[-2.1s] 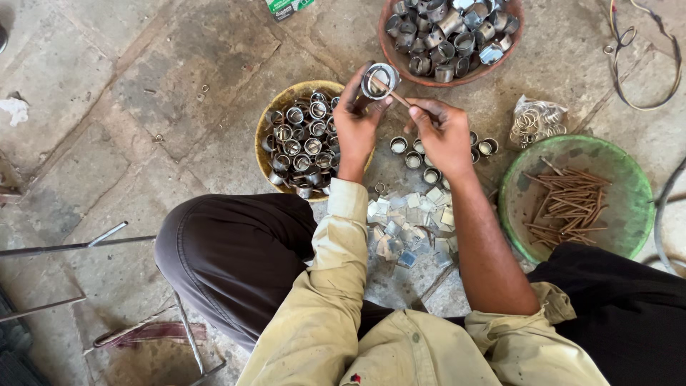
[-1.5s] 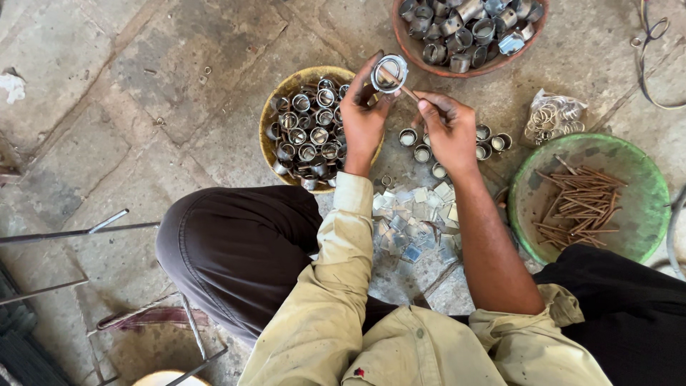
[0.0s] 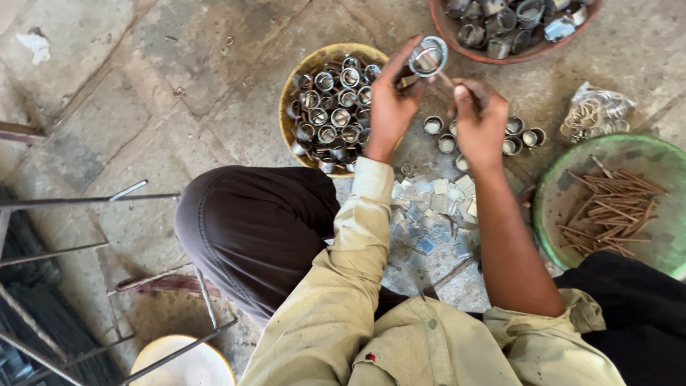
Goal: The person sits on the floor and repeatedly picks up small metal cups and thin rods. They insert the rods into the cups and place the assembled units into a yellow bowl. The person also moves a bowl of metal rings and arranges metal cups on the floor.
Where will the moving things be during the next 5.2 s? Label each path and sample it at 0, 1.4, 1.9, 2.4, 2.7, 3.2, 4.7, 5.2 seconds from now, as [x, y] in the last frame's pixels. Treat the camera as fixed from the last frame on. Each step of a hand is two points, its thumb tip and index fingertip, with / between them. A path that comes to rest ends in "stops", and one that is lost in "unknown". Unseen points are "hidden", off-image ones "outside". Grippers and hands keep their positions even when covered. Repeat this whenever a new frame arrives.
small metal cup: [428, 57] [314, 79] hidden hidden hidden hidden hidden hidden
small metal cup: [433, 125] [433, 125] [433, 125] [441, 131] [458, 119] [454, 84] [445, 59] [453, 65]
thin rusty rod: hidden hidden hidden hidden [623, 178] [492, 83] [470, 85] [469, 89]
left hand: [432, 80]/[420, 38] [333, 87]/[305, 80] [448, 118]/[451, 98] [444, 139]/[445, 129] [468, 130]/[460, 122] [463, 95]/[452, 72] [456, 82]/[438, 37] [461, 91]/[449, 44]
right hand: [458, 88]/[453, 86] [632, 155]/[651, 160] [596, 212]/[638, 227] [589, 198]/[602, 206] [613, 176]/[615, 176] [512, 97]/[509, 97] [489, 104]/[486, 94] [488, 105]/[481, 97]

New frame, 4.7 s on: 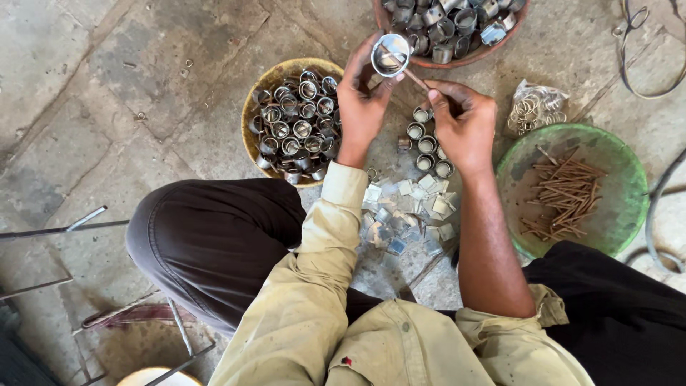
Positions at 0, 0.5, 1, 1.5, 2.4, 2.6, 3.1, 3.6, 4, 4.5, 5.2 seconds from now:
small metal cup: [390, 55] [398, 60] [358, 123] [274, 140] hidden hidden hidden hidden hidden hidden hidden
thin rusty rod: [414, 77] [415, 81] [362, 123] hidden hidden hidden hidden hidden hidden hidden hidden
small metal cup: [404, 143] [404, 143] [404, 143] [404, 143] [396, 135] [399, 98] [403, 66] [398, 60] [408, 61] [415, 60] [417, 98]
thin rusty rod: hidden hidden hidden hidden hidden [451, 91] [447, 79] [437, 78] [428, 78] [430, 76] [415, 107]
left hand: [402, 75]/[378, 34] [409, 84]/[390, 41] [370, 128]/[362, 112] [303, 139]/[273, 118] [412, 138]/[404, 127] [422, 100]/[406, 101] [417, 81]/[404, 77] [412, 76]/[401, 74] [419, 76]/[409, 68] [421, 79]/[415, 70] [414, 119]/[410, 79]
right hand: [433, 93]/[430, 85] [434, 94]/[427, 88] [418, 129]/[424, 126] [462, 112]/[460, 108] [480, 106]/[483, 104] [483, 87]/[481, 86] [482, 80]/[479, 82] [460, 88]/[465, 95] [441, 97]/[441, 93] [443, 92]/[442, 93] [418, 118]/[422, 118]

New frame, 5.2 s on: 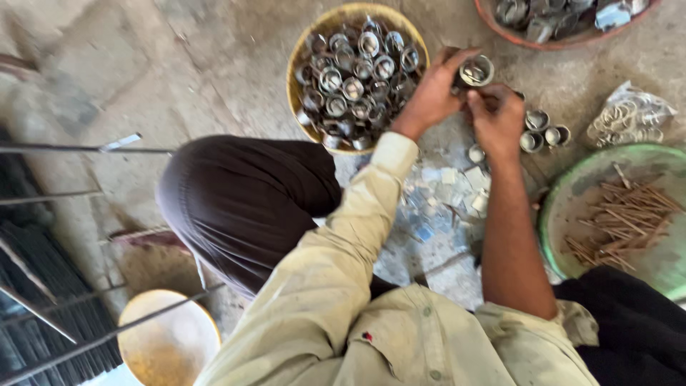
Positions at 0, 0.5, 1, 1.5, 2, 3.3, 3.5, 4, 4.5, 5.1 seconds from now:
small metal cup: [475, 71] [378, 84] [359, 86] hidden hidden hidden hidden hidden hidden hidden
small metal cup: [476, 153] [476, 153] [476, 153] [476, 153] [475, 148] [462, 24] [462, 23] [482, 33] [467, 30] [477, 34]
thin rusty rod: hidden hidden hidden hidden hidden [501, 55] [501, 56] [489, 57] stops
left hand: [469, 95]/[475, 47] [385, 94]/[358, 84] [356, 93]/[318, 91] [474, 119]/[476, 91] [464, 158]/[471, 153] [474, 47]/[461, 1] [476, 49]/[464, 1] [468, 55]/[489, 10] [474, 58]/[464, 7] [483, 62]/[470, 13]
right hand: [473, 95]/[477, 96] [454, 121]/[455, 113] [588, 156]/[601, 161] [589, 177]/[615, 173] [610, 141]/[617, 137] [523, 76]/[530, 59] [524, 78]/[529, 59] [497, 75]/[488, 86] [496, 76]/[500, 64] [501, 77]/[502, 62]

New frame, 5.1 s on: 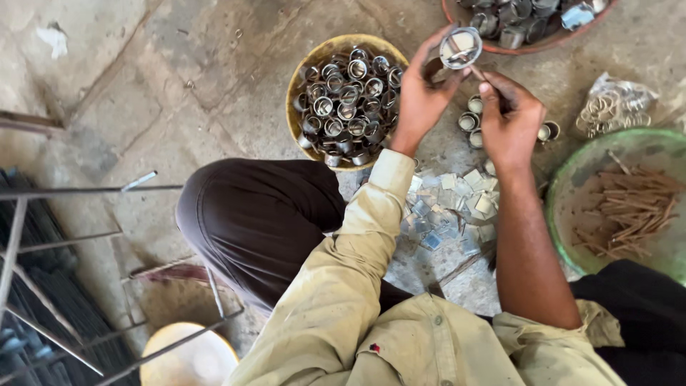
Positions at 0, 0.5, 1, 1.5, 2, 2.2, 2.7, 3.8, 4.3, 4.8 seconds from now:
small metal cup: [460, 47] [452, 53] [452, 51] [447, 76] [318, 139] [314, 108] hidden hidden hidden hidden
thin rusty rod: [473, 69] [464, 74] [464, 70] [459, 92] hidden hidden hidden hidden hidden hidden
small metal cup: [468, 121] [468, 121] [468, 121] [468, 121] [468, 121] [468, 121] [468, 121] [443, 90] [453, 43] [456, 38]
left hand: [468, 73]/[451, 28] [458, 76]/[447, 33] [460, 74]/[447, 32] [448, 95]/[439, 63] [346, 130]/[312, 129] [338, 127]/[306, 122] [449, 115]/[456, 97] [450, 93]/[440, 94] [451, 50]/[446, 26] [464, 57]/[451, 23]
right hand: [488, 87]/[487, 72] [475, 91]/[480, 79] [473, 86]/[477, 76] [455, 95]/[466, 89] [521, 108]/[525, 101] [600, 142]/[606, 139] [606, 191]/[630, 195] [593, 82]/[585, 77] [498, 91]/[498, 83] [510, 89]/[505, 88]

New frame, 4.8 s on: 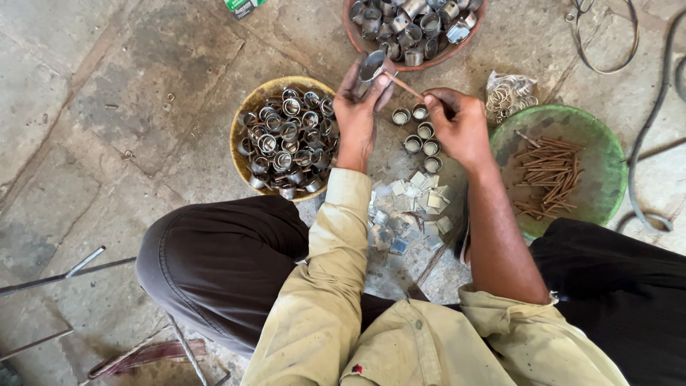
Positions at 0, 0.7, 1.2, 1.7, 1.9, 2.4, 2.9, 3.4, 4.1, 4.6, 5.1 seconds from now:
small metal cup: [374, 66] [380, 66] [386, 72] [378, 70] [386, 73] [368, 131] [274, 152] hidden hidden hidden hidden
thin rusty rod: [404, 86] [412, 81] [405, 89] [399, 83] [402, 87] [377, 133] hidden hidden hidden hidden hidden
small metal cup: [413, 144] [413, 144] [413, 144] [413, 144] [413, 144] [413, 144] [413, 144] [413, 144] [405, 143] [386, 85] [399, 103]
thin rusty rod: hidden hidden hidden hidden hidden hidden hidden hidden hidden [438, 69] [426, 117]
left hand: [384, 81]/[366, 55] [392, 84]/[369, 55] [393, 87]/[374, 52] [393, 87]/[368, 54] [399, 90]/[377, 55] [377, 135]/[360, 120] [322, 156]/[293, 148] [398, 142]/[404, 124] [416, 144]/[406, 139] [395, 96]/[383, 72] [408, 115]/[395, 89]
right hand: [429, 99]/[425, 99] [437, 94]/[435, 87] [419, 102]/[418, 98] [415, 99]/[416, 88] [412, 100]/[411, 93] [394, 142]/[396, 135] [471, 119]/[470, 119] [518, 173]/[552, 165] [570, 172]/[579, 174] [472, 91]/[464, 86] [459, 123]/[454, 120]

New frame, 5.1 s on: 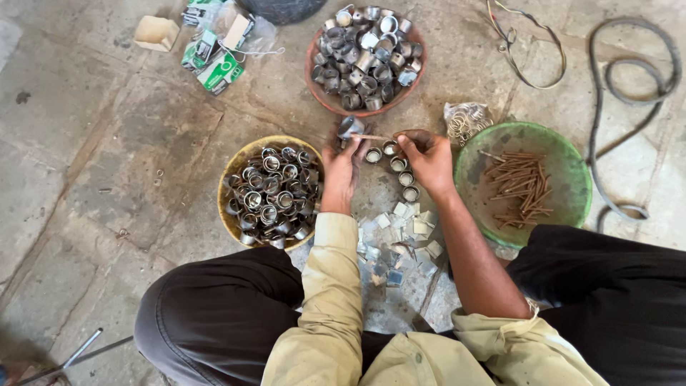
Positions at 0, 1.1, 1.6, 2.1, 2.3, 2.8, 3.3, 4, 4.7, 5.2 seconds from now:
small metal cup: [350, 130] [359, 121] [374, 123] [346, 113] [339, 111] [357, 111] [337, 116] [342, 116] [353, 122] [367, 160]
thin rusty rod: [373, 137] [385, 134] [395, 137] [369, 131] [360, 125] [367, 132] [364, 129] [364, 129] [369, 134] [378, 164]
left hand: [358, 138]/[342, 118] [387, 137]/[369, 107] [391, 140]/[374, 109] [348, 133]/[338, 100] [351, 129]/[329, 101] [344, 138]/[344, 116] [352, 136]/[325, 107] [357, 132]/[332, 103] [367, 141]/[345, 107] [375, 168]/[361, 151]
right hand: [402, 137]/[398, 135] [393, 155]/[393, 146] [417, 154]/[415, 147] [387, 149]/[385, 144] [378, 145]/[377, 142] [372, 143]/[371, 140] [383, 145]/[380, 147] [385, 141]/[382, 141] [382, 142]/[383, 133] [392, 169]/[396, 164]

